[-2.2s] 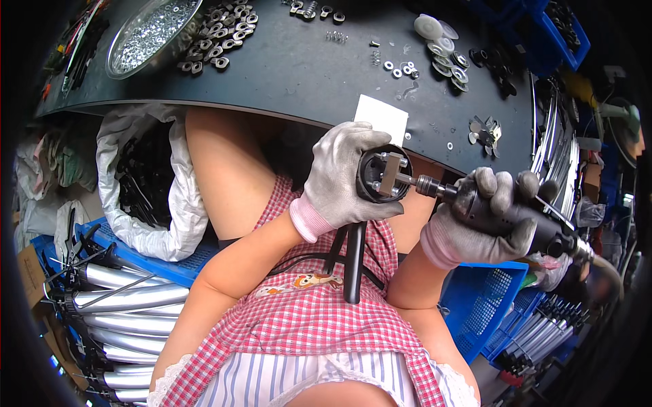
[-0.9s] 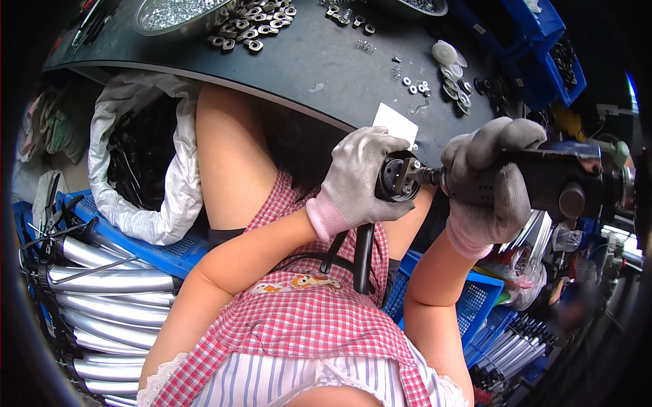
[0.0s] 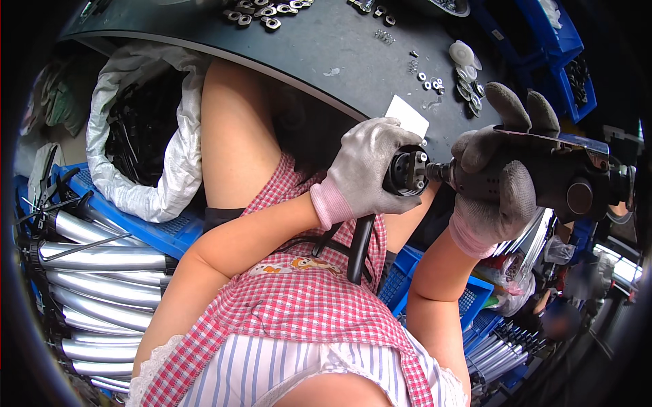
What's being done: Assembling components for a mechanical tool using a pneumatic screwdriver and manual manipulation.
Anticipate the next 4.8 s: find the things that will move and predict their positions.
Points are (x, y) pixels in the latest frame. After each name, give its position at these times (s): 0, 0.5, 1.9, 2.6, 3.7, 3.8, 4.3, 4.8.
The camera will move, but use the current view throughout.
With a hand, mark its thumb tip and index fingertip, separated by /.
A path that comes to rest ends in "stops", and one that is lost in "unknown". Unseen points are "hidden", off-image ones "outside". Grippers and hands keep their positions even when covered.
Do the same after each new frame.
black pneumatic screwdriver: (530, 178) (524, 175) (541, 180) (537, 161) (538, 172) (536, 164) (503, 151) (503, 158)
black round tool housing with handle: (400, 176) (409, 183) (394, 173) (397, 168) (399, 163) (400, 167) (427, 242) (427, 242)
left hand: (407, 194)/(415, 141) (438, 220)/(467, 138) (404, 192)/(407, 137) (407, 190)/(409, 135) (366, 285)/(367, 268) (370, 293)/(376, 272) (474, 204)/(472, 129) (477, 210)/(472, 140)
right hand: (507, 166)/(521, 90) (562, 242)/(559, 168) (507, 191)/(527, 143) (497, 146)/(516, 86) (504, 151)/(525, 94) (501, 154)/(511, 87) (521, 186)/(532, 181) (554, 183)/(517, 184)

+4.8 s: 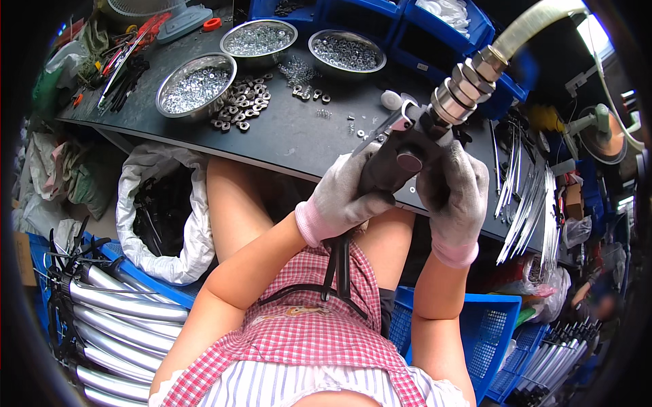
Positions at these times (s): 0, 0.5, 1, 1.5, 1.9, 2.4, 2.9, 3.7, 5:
black pneumatic screwdriver: (402, 158) (429, 168) (436, 152) (420, 145) (414, 148) (374, 152) (505, 138) (473, 173) (481, 184)
black round tool housing with handle: (342, 234) (355, 209) (356, 208) (355, 209) (355, 207) (335, 226) (350, 210) stops
left hand: (396, 204)/(390, 160) (372, 231)/(364, 171) (372, 225)/(359, 180) (372, 223)/(357, 181) (368, 220)/(355, 181) (350, 229)/(340, 194) (356, 226)/(346, 187) (354, 228)/(342, 181) (332, 236)/(329, 231)
right hand: (445, 149)/(427, 171) (381, 188)/(372, 125) (390, 165)/(390, 104) (371, 159)/(370, 98) (366, 167)/(371, 110) (340, 168)/(345, 130) (463, 132)/(474, 77) (470, 180)/(486, 174) (322, 239)/(327, 253)

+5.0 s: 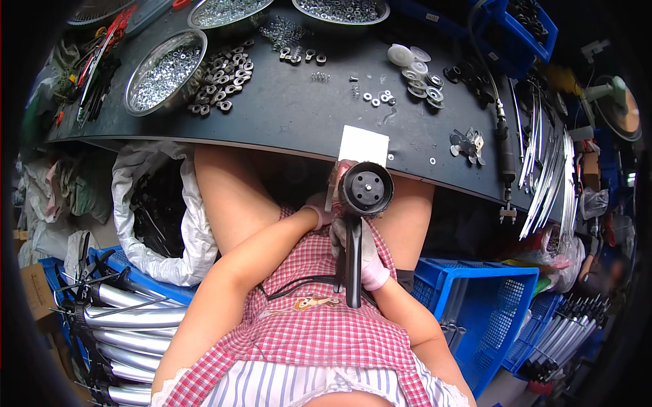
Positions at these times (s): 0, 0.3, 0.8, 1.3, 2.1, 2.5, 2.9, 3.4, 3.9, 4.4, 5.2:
black pneumatic screwdriver: (504, 151) (504, 151) (504, 151) (504, 151) (504, 151) (504, 151) (504, 151) (504, 151) (510, 140) (562, 229) (478, 226)
left hand: (343, 207)/(340, 201) (343, 208)/(341, 203) (342, 205)/(340, 201) (342, 201)/(339, 200) (344, 205)/(343, 200) (342, 208)/(342, 205) (337, 209)/(335, 203) (311, 221)/(310, 204) (373, 225)/(347, 143) (383, 218)/(362, 162) (385, 214)/(366, 161)
right hand: (331, 223)/(338, 237) (330, 228)/(344, 239) (333, 225)/(344, 236) (336, 219)/(341, 232) (333, 222)/(339, 228) (331, 224)/(340, 232) (328, 222)/(332, 215) (449, 216)/(451, 195) (502, 140)/(511, 141) (589, 240)/(590, 201) (518, 248)/(542, 192)

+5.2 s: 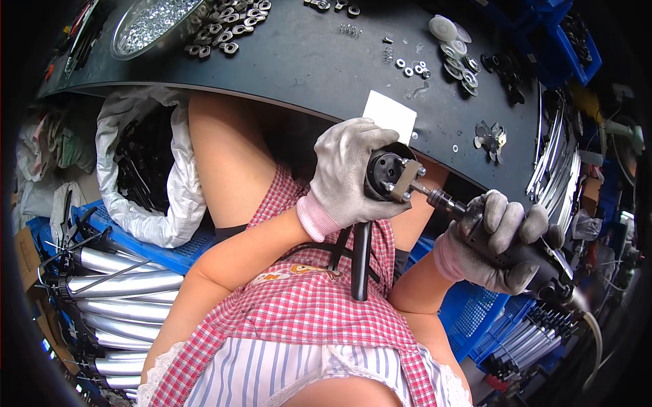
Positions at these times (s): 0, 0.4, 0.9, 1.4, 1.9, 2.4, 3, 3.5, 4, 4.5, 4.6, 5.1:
black pneumatic screwdriver: (501, 242) (502, 249) (525, 186) (531, 178) (517, 167) (514, 154) (526, 161) (534, 171) (538, 160) (532, 150) (528, 140) (479, 117)
black round tool housing with handle: (386, 179) (387, 180) (389, 177) (387, 172) (394, 179) (394, 179) (396, 174) (387, 172) (390, 170) (390, 172) (389, 171) (372, 237)
left hand: (400, 197)/(394, 138) (403, 201)/(396, 138) (405, 195)/(393, 136) (402, 190)/(391, 130) (419, 193)/(420, 115) (454, 195)/(458, 135) (415, 198)/(418, 116) (405, 192)/(398, 136) (401, 187)/(396, 132) (405, 190)/(397, 133) (404, 191)/(396, 128) (451, 193)/(432, 128)
right hand: (532, 275)/(567, 229) (534, 288)/(577, 230) (485, 171)/(510, 80) (508, 157)/(504, 82) (520, 205)/(513, 86) (567, 235)/(567, 150) (504, 207)/(502, 58) (497, 184)/(513, 68) (506, 147)/(515, 71) (483, 147)/(498, 52) (491, 146)/(490, 44) (488, 170)/(520, 157)

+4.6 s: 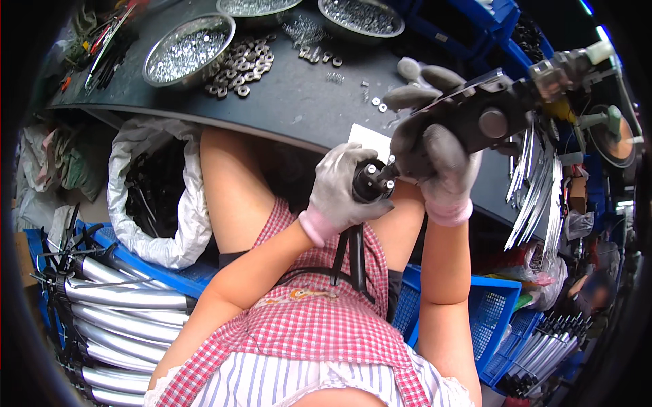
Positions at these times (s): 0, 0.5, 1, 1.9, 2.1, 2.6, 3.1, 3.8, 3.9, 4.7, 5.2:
black pneumatic screwdriver: (461, 124) (422, 121) (422, 130) (466, 130) (467, 136) (461, 137) (433, 113) (449, 122) (448, 124) (447, 120) (462, 143)
black round tool housing with handle: (369, 186) (357, 229) (357, 229) (367, 188) (368, 187) (367, 187) (366, 187) (366, 187) (366, 189) (365, 187) (369, 193)
left hand: (386, 206)/(372, 152) (417, 188)/(396, 143) (412, 187)/(392, 143) (385, 209)/(376, 160) (384, 208)/(374, 162) (387, 204)/(376, 159) (387, 201)/(375, 163) (388, 203)/(373, 153) (389, 202)/(373, 158) (387, 203)/(373, 157) (377, 208)/(367, 160)
right hand: (427, 131)/(422, 68) (425, 144)/(455, 137) (475, 128)/(448, 168) (423, 141)/(421, 78) (435, 150)/(433, 83) (417, 154)/(419, 68) (378, 137)/(383, 65) (400, 140)/(396, 74) (402, 138)/(397, 77) (408, 142)/(391, 68) (411, 158)/(422, 93)

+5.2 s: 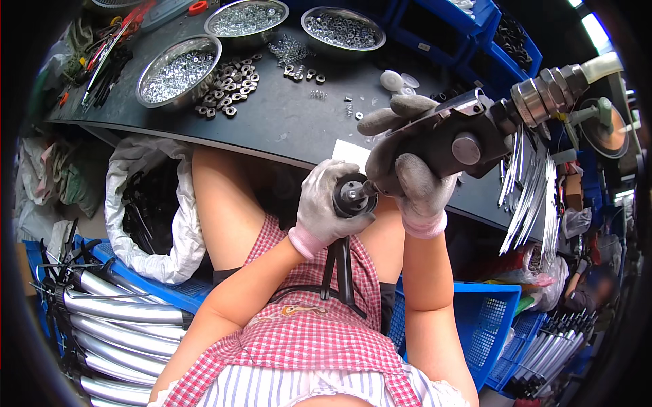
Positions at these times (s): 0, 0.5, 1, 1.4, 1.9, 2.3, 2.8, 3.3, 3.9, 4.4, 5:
black pneumatic screwdriver: (440, 144) (445, 135) (446, 148) (448, 137) (455, 159) (454, 149) (414, 114) (433, 133) (429, 140) (420, 136) (488, 126)
black round tool housing with handle: (352, 200) (346, 196) (352, 195) (355, 193) (365, 192) (365, 193) (361, 186) (363, 190) (361, 189) (362, 188) (347, 193)
left hand: (366, 217)/(353, 169) (352, 312)/(351, 268) (353, 299)/(348, 286) (336, 223)/(309, 173) (335, 235)/(349, 231) (334, 224)/(346, 228) (331, 217)/(335, 208) (377, 203)/(360, 161) (375, 200)/(359, 161) (377, 202)/(363, 163) (365, 207)/(346, 158)
right hand: (390, 163)/(396, 98) (411, 133)/(413, 78) (405, 145)/(426, 74) (408, 139)/(424, 77) (443, 147)/(458, 85) (427, 142)/(444, 73) (374, 129)/(376, 67) (393, 136)/(407, 69) (384, 143)/(391, 89) (380, 152)/(380, 107) (483, 98)/(458, 73)

